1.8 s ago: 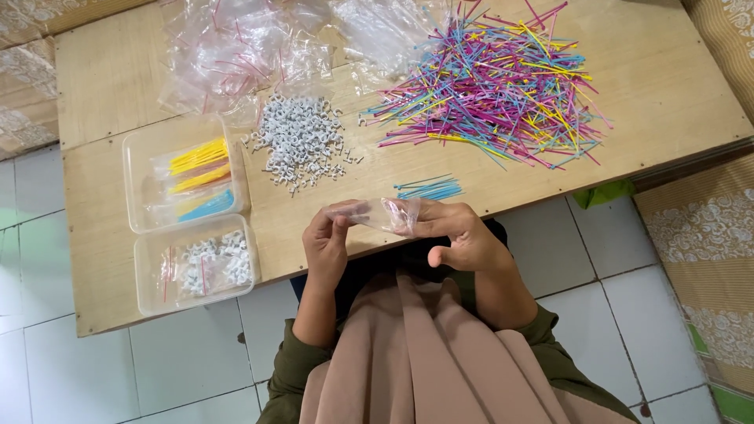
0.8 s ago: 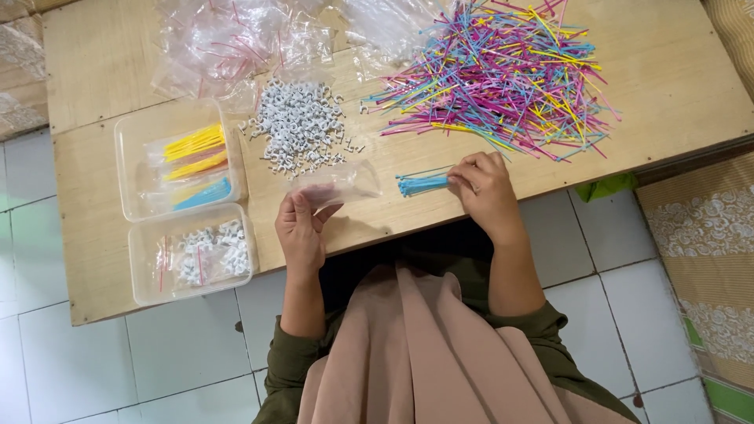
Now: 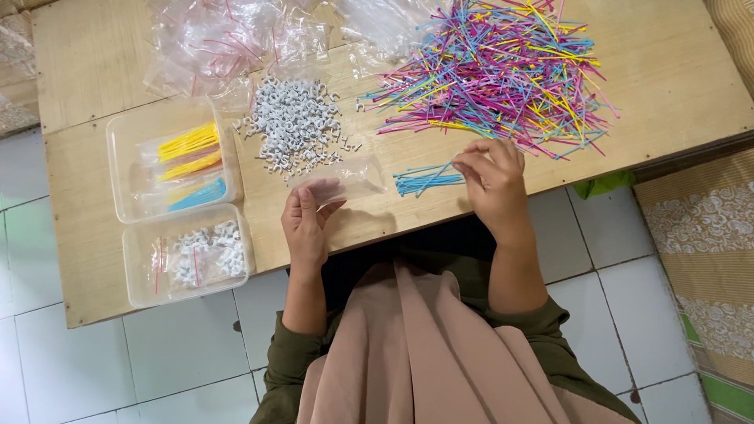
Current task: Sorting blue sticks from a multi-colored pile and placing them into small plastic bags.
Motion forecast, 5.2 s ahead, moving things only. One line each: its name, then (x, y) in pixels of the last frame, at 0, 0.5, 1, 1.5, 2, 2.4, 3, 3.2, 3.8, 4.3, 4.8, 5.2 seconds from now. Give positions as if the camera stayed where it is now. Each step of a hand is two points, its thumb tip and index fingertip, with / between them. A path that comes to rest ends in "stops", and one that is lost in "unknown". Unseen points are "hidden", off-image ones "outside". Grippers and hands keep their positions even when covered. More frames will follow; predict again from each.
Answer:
small clear plastic bag: (341, 180) (367, 185) (331, 184) (334, 188) (357, 177) (369, 176) (343, 172) (341, 172) (375, 177) (344, 175) (338, 173) (362, 172)
thin blue stick: (434, 166) (391, 186) hidden hidden hidden hidden hidden hidden hidden hidden hidden hidden
thin blue stick: hidden hidden hidden (427, 169) (425, 171) (390, 188) hidden hidden hidden hidden hidden hidden
thin blue stick: hidden hidden hidden hidden hidden hidden (423, 165) (422, 164) (394, 181) hidden hidden hidden
thin blue stick: hidden hidden hidden hidden hidden hidden hidden hidden hidden hidden (423, 173) (397, 172)
left hand: (299, 191)/(321, 182) (329, 189)/(350, 184) (288, 197)/(306, 191) (292, 201)/(308, 197) (316, 185)/(334, 182) (330, 183)/(346, 178) (305, 183)/(319, 182) (304, 182)/(317, 180) (335, 177)/(351, 176) (306, 183)/(319, 182) (299, 184)/(309, 179) (319, 175)/(333, 171)
right hand: (452, 162)/(453, 164) (407, 180)/(399, 193) (455, 167)/(442, 148) (449, 163)/(450, 165) (448, 165)/(449, 167) (420, 174)/(411, 177) (443, 173)/(447, 173) (447, 168)/(449, 169) (412, 170)/(416, 174) (434, 186)/(435, 171) (436, 170)/(440, 174) (426, 162)/(427, 166)

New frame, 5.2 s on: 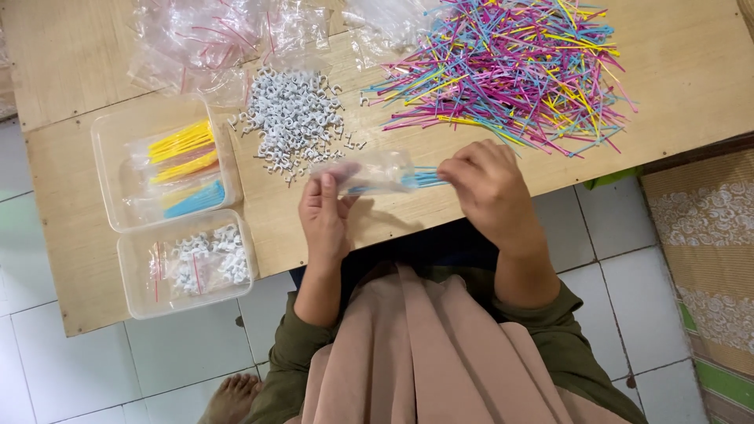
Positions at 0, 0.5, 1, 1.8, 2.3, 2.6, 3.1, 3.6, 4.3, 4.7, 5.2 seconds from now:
small clear plastic bag: (366, 173) (354, 175) (333, 173) (385, 181) (333, 169) (338, 169) (377, 177) (344, 174) (337, 175) (345, 175) (365, 182)
thin blue stick: hidden hidden (430, 171) (402, 192) hidden hidden hidden hidden hidden hidden hidden
thin blue stick: hidden hidden hidden hidden hidden (433, 170) (409, 184) hidden hidden hidden hidden
left hand: (321, 176)/(335, 172) (310, 183)/(326, 180) (291, 186)/(303, 183) (340, 176)/(362, 177) (292, 181)/(304, 175) (297, 179)/(307, 175) (331, 176)/(346, 174) (301, 182)/(313, 181) (298, 186)/(308, 181) (306, 183)/(317, 179) (318, 181)/(333, 179)
right hand: (438, 167)/(439, 172) (445, 176)/(445, 170) (451, 173)/(454, 172) (424, 182)/(420, 182) (453, 172)/(457, 172) (456, 173)/(461, 174) (443, 173)/(441, 179) (448, 182)/(453, 169) (455, 166)/(455, 169) (466, 164)/(463, 166) (448, 179)/(447, 168)

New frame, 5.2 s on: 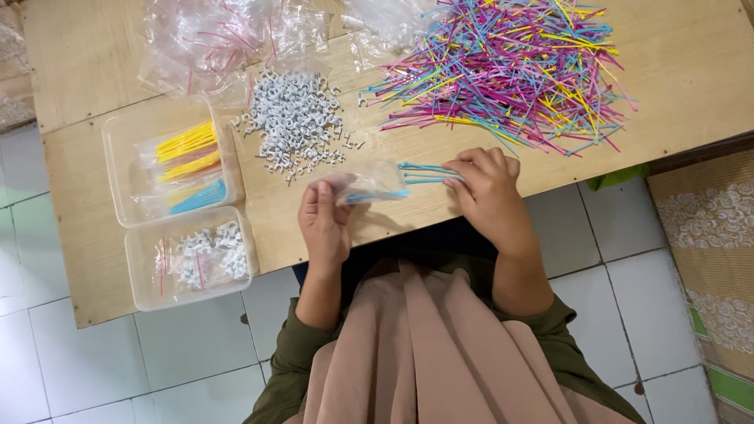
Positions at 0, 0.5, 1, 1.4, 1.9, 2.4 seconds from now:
small clear plastic bag: (363, 183) (336, 179) (356, 183) (357, 188) (349, 192) (356, 196)
thin blue stick: hidden (426, 172) (421, 178) (375, 198) hidden hidden
left hand: (318, 182)/(333, 180) (295, 185)/(305, 184) (316, 187)/(328, 184) (314, 193)/(329, 190) (307, 199)/(322, 196) (318, 199)/(333, 197)
right hand: (444, 180)/(443, 169) (453, 171)/(455, 173) (442, 180)/(445, 181) (435, 177)/(432, 171) (447, 182)/(452, 174) (439, 191)/(445, 195)

